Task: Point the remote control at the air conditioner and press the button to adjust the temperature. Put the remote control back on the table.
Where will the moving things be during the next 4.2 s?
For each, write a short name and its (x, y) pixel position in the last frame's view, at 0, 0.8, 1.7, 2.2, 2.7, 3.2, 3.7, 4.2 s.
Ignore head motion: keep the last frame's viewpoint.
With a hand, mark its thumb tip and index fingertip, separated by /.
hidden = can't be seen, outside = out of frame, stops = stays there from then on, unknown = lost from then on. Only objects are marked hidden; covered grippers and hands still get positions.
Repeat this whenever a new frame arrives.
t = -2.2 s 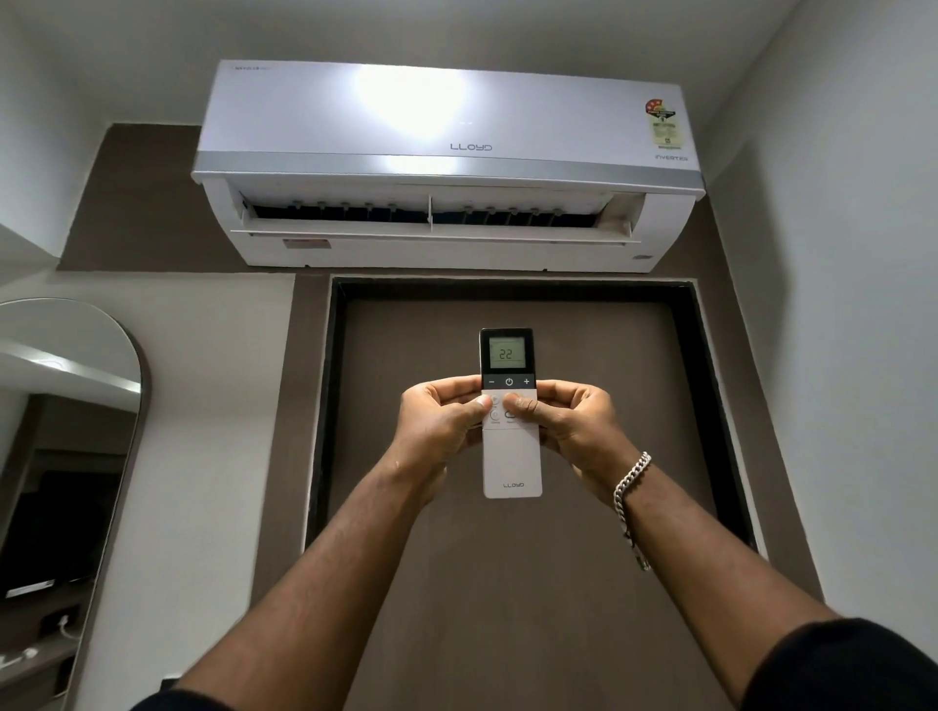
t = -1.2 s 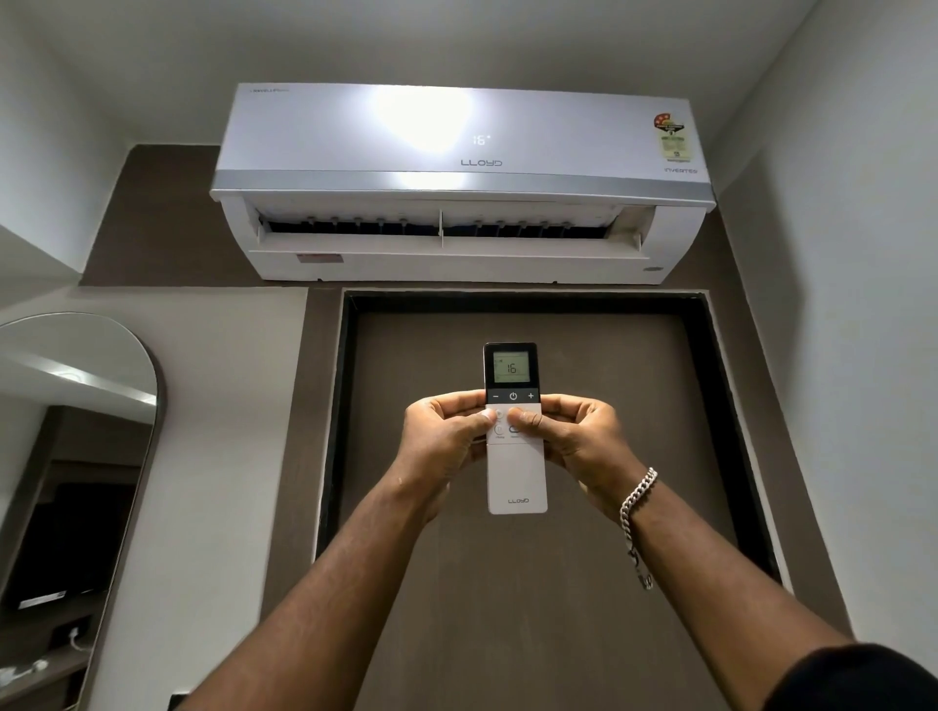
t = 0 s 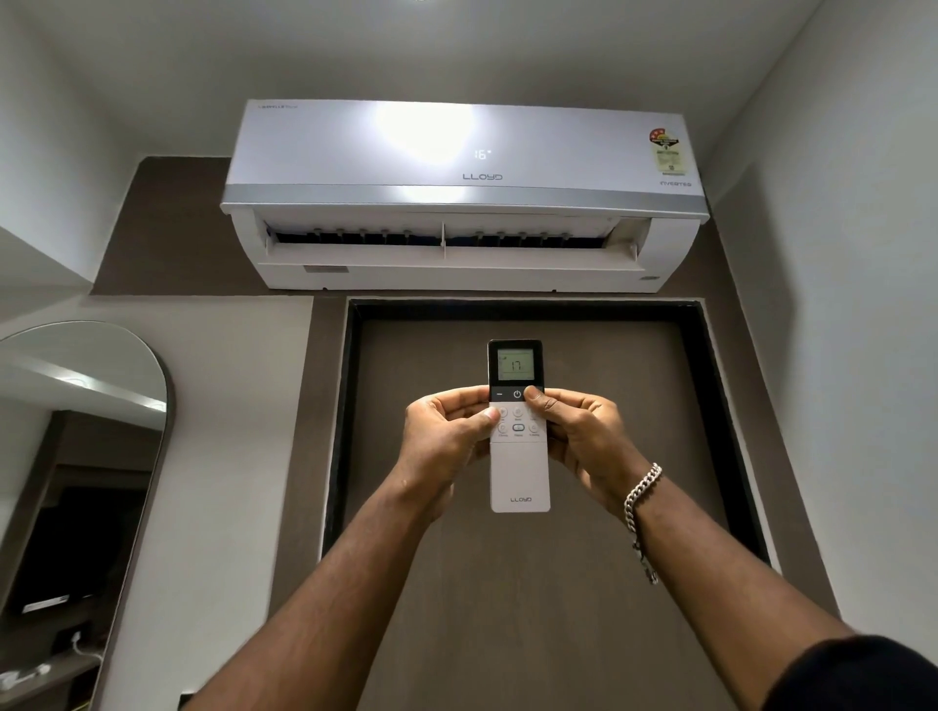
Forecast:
white air conditioner remote control: (519, 425) (520, 422) (511, 427) (516, 430) (548, 507) outside hidden hidden
left hand: (498, 411)/(492, 394) (500, 406)/(494, 389) (493, 412)/(488, 396) (496, 416)/(489, 399) (535, 505)/(530, 485) outside unknown
right hand: (529, 396)/(518, 402) (530, 392)/(518, 394) (523, 399)/(511, 400) (528, 405)/(514, 403) (568, 497)/(553, 500) outside unknown

